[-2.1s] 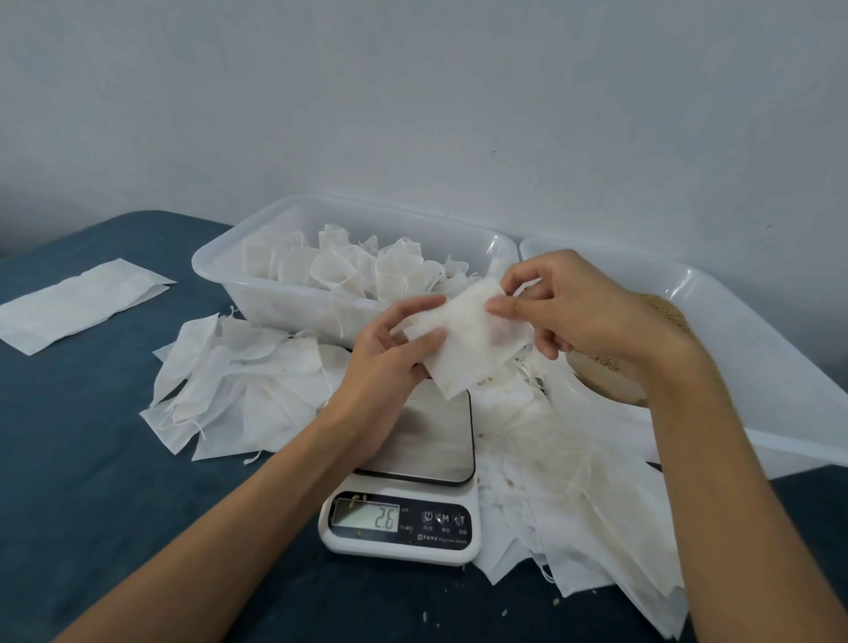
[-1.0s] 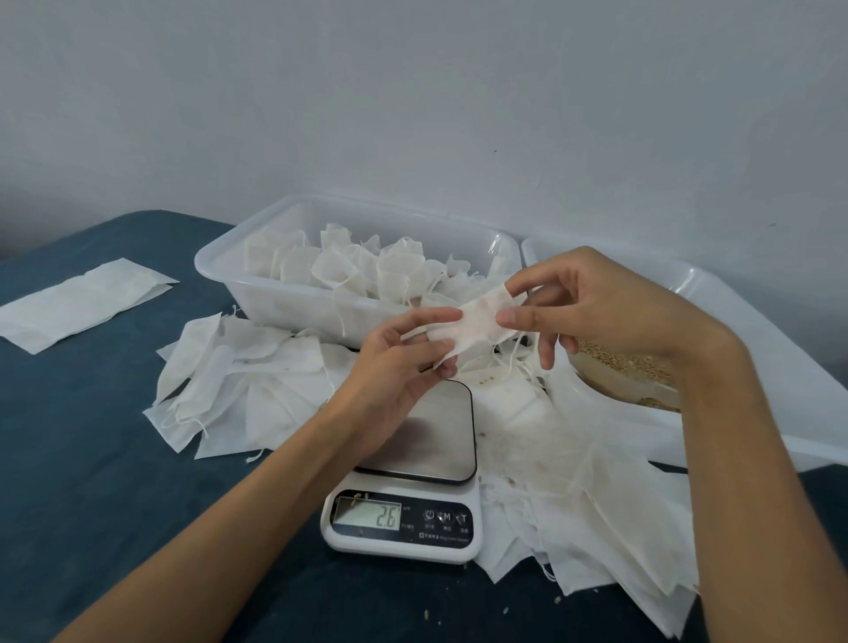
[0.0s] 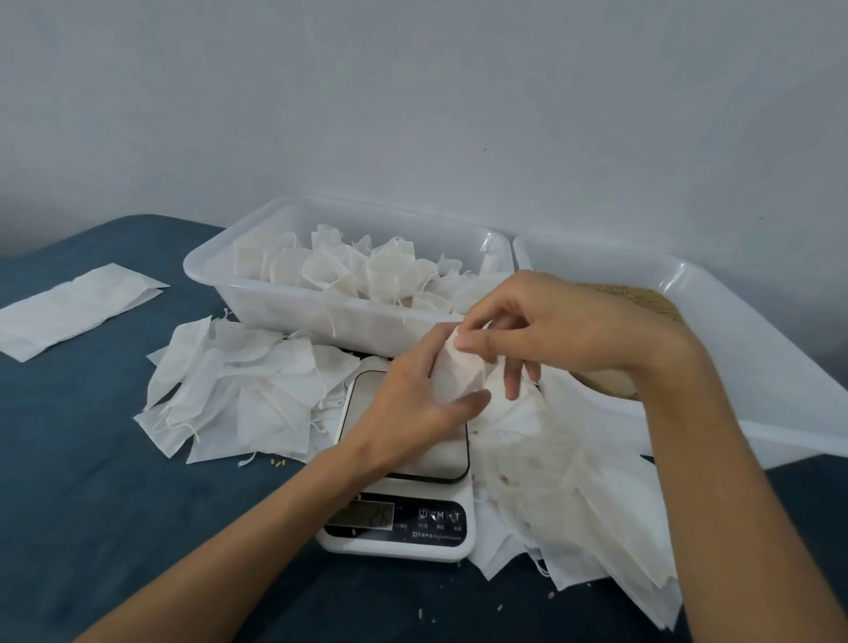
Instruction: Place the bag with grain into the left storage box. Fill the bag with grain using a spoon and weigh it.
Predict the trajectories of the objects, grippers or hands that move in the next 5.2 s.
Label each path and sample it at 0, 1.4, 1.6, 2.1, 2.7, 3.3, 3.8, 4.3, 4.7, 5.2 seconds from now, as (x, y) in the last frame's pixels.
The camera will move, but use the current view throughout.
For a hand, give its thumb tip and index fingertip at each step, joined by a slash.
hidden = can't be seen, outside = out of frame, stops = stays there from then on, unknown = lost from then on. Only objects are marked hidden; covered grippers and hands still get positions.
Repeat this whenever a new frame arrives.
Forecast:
white drawstring filter bag: (457, 367) (430, 365) (429, 365) (428, 360) (427, 360) (430, 362) (427, 368) stops
clear plastic scoop: (610, 382) (629, 372) (646, 384) (586, 371) (581, 303) (532, 289) (512, 303) (504, 302) (498, 302) (497, 302)
left hand: (484, 389)/(481, 342) (479, 354)/(458, 334) (477, 353)/(458, 333) (476, 351)/(458, 330) (475, 355)/(456, 331) (472, 361)/(457, 341) (473, 362)/(458, 336) (477, 370)/(461, 337) stops
right hand: (452, 335)/(455, 354) (672, 375)/(676, 364) (705, 383)/(710, 377) (562, 367)/(588, 362) (596, 332)/(609, 332) (583, 305)/(572, 273) (573, 306)/(552, 275) (562, 304)/(547, 272) stops

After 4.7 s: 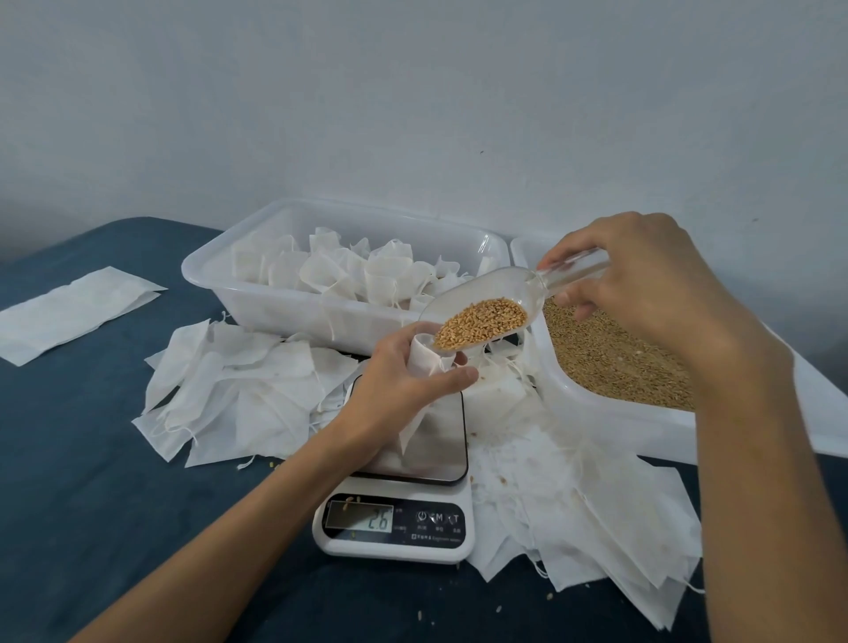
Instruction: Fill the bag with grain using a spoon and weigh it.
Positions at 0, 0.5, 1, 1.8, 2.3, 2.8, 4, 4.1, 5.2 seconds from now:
white drawstring filter bag: (427, 373) (426, 373) (425, 374) (424, 373) (423, 371) (423, 372) (424, 381) (423, 380) (420, 390)
left hand: (472, 375)/(457, 346) (475, 373)/(459, 341) (475, 373)/(453, 337) (472, 376)/(452, 348) (471, 377)/(454, 340) (471, 377)/(451, 326) stops

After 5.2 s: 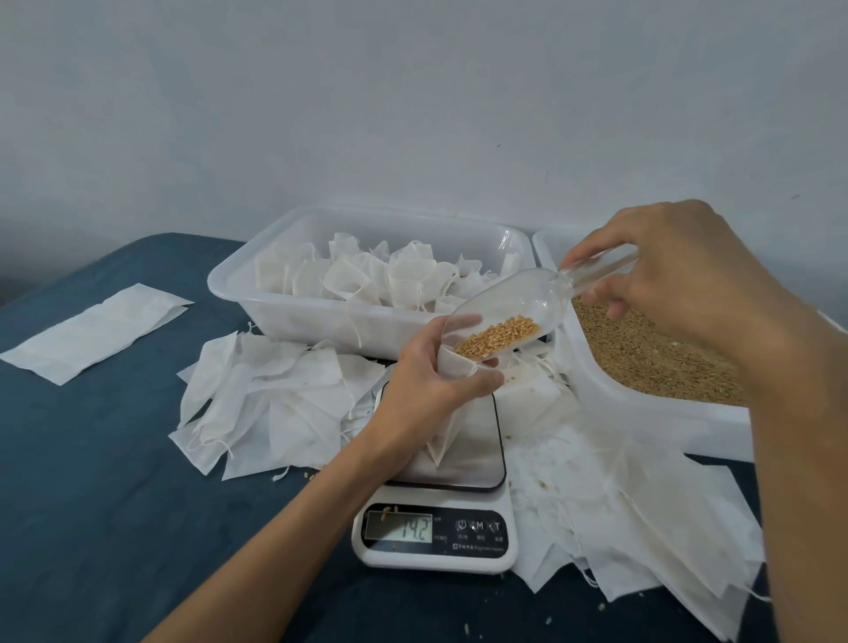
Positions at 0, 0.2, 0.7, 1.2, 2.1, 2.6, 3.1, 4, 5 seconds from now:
clear plastic scoop: (519, 308) (519, 309) (516, 311) (516, 307) (516, 307) (514, 307) (514, 306) (511, 304) (659, 336)
left hand: (501, 382)/(483, 321) (499, 383)/(482, 322) (495, 378)/(476, 320) (501, 375)/(478, 318) (500, 378)/(478, 316) (502, 379)/(479, 318) (501, 377)/(478, 316) (489, 371)/(468, 313) (462, 369)/(479, 327)
right hand: (584, 304)/(565, 270) (582, 304)/(565, 269) (581, 308)/(564, 278) (579, 302)/(558, 268) (579, 303)/(555, 265) (577, 302)/(555, 266) (573, 299)/(553, 260) (579, 303)/(556, 271) (699, 369)/(717, 370)

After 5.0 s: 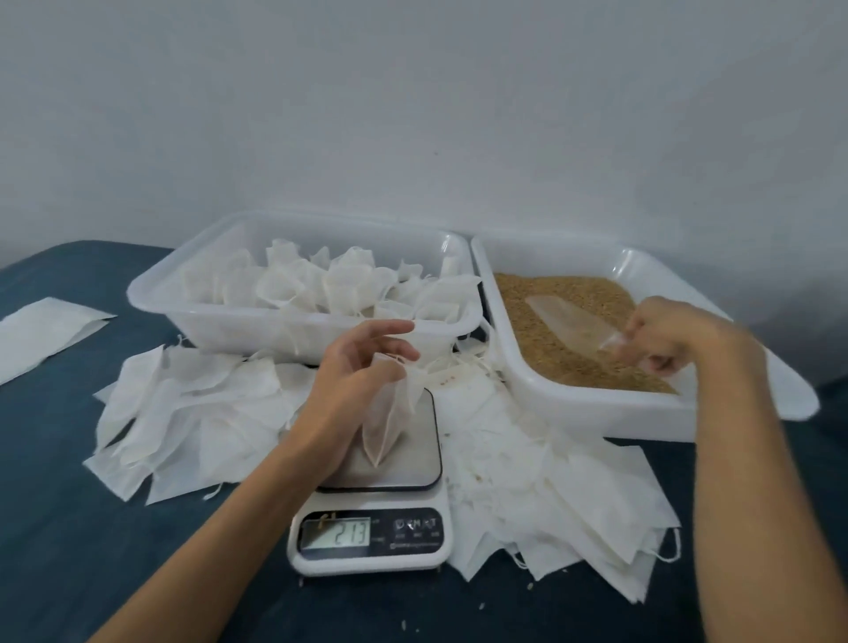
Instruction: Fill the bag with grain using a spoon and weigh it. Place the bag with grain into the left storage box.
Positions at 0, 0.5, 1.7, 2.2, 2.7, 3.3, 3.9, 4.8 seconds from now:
white drawstring filter bag: (388, 408) (398, 379) (404, 287) stops
white drawstring filter bag: hidden hidden hidden (479, 536) (475, 521) (431, 368) (429, 372) (433, 363)
clear plastic scoop: (583, 331) hidden (568, 359) stops
left hand: (400, 371)/(415, 330) (398, 342)/(413, 319) (372, 385)/(388, 388) (358, 342)/(382, 337) (349, 332)/(363, 317) (422, 362)/(433, 358) (411, 361)/(375, 345) (418, 354)/(421, 368)
right hand: (619, 359)/(633, 359) (502, 310)/(503, 319) (493, 374)/(480, 382) (476, 559)/(473, 511) (494, 490)/(506, 479) (447, 350)/(450, 339) (454, 363)/(472, 373) (452, 357)/(463, 357)

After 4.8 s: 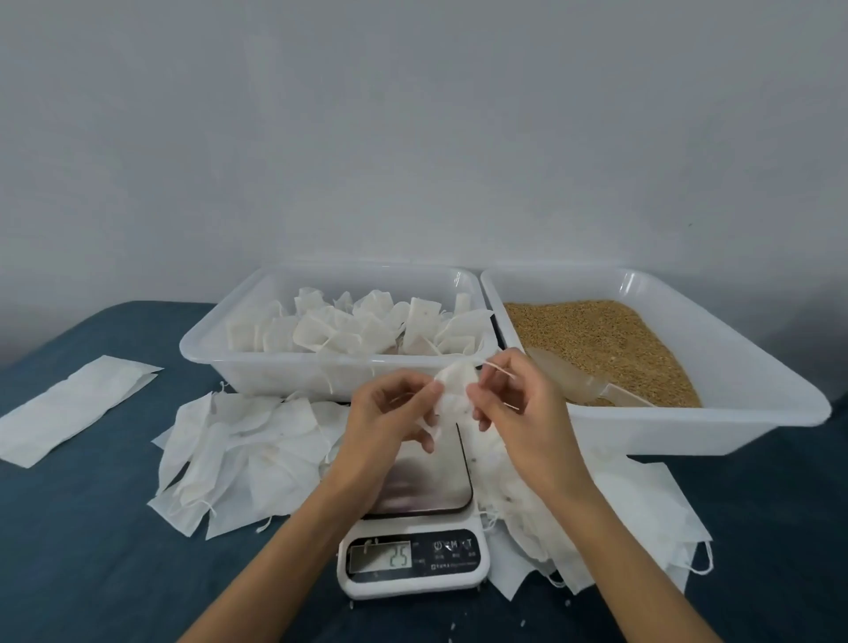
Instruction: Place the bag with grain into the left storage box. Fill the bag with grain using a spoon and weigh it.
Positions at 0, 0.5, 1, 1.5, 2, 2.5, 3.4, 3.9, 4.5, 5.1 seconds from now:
white drawstring filter bag: (454, 394) (451, 407) (447, 405) (458, 387) (449, 383) (442, 393) (424, 400) stops
clear plastic scoop: (576, 381) (576, 381) (576, 381) (576, 381) (576, 381) (576, 381) (576, 381) (564, 370) (567, 341) (585, 334)
left hand: (440, 387)/(443, 399) (452, 391)/(456, 398) (476, 431)/(448, 410) (419, 384)/(431, 374) (420, 383)/(426, 370) (407, 381)/(418, 371) (470, 410)/(451, 388) (467, 404)/(446, 402) (461, 407)/(445, 404) (461, 407)/(446, 401)
right hand: (471, 387)/(481, 387) (450, 386)/(447, 394) (468, 381)/(465, 396) (494, 364)/(491, 364) (478, 370)/(489, 411) (475, 371)/(487, 414) (581, 358)/(584, 342) (590, 388)/(621, 392) (588, 342)/(598, 336) (613, 343)/(621, 347)

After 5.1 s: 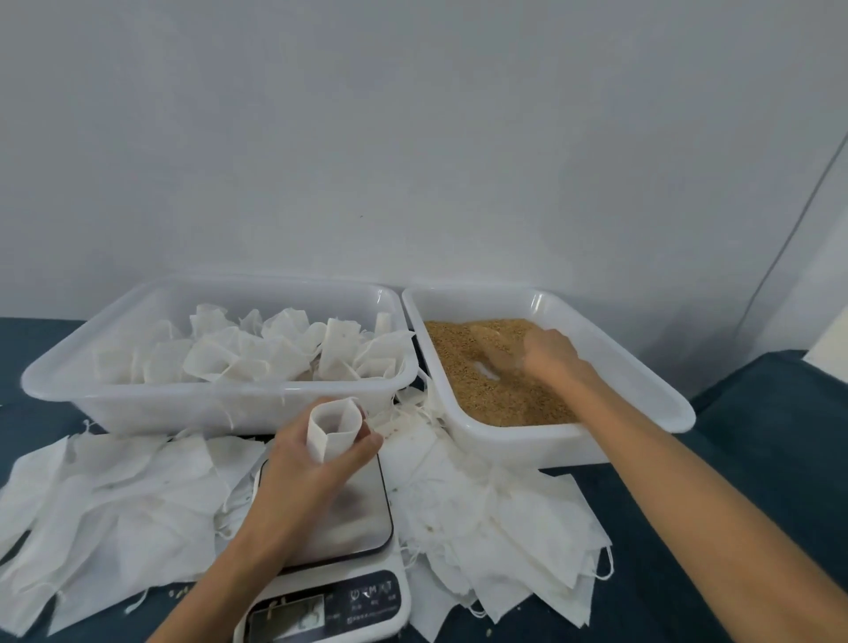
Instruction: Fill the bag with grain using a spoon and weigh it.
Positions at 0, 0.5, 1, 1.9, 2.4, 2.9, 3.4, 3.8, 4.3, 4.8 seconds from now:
clear plastic scoop: (501, 353) (471, 338) (363, 384) (355, 396) (357, 397) (357, 397) (354, 397) (355, 399) stops
left hand: (381, 438)/(365, 431) (379, 434)/(357, 433) (370, 436)/(350, 415) (385, 441)/(369, 420) (382, 439)/(368, 418) (380, 439)/(368, 413) (382, 438)/(369, 411) (382, 437)/(371, 413) (372, 432)/(365, 419) (369, 432)/(359, 419)
right hand: (526, 361)/(533, 365) (491, 358)/(498, 357) (423, 373)/(411, 345) (427, 359)/(412, 330) (430, 356)/(418, 327) (443, 355)/(429, 326) (438, 355)/(425, 325) (437, 357)/(425, 329) (434, 357)/(422, 325) (426, 361)/(413, 332)

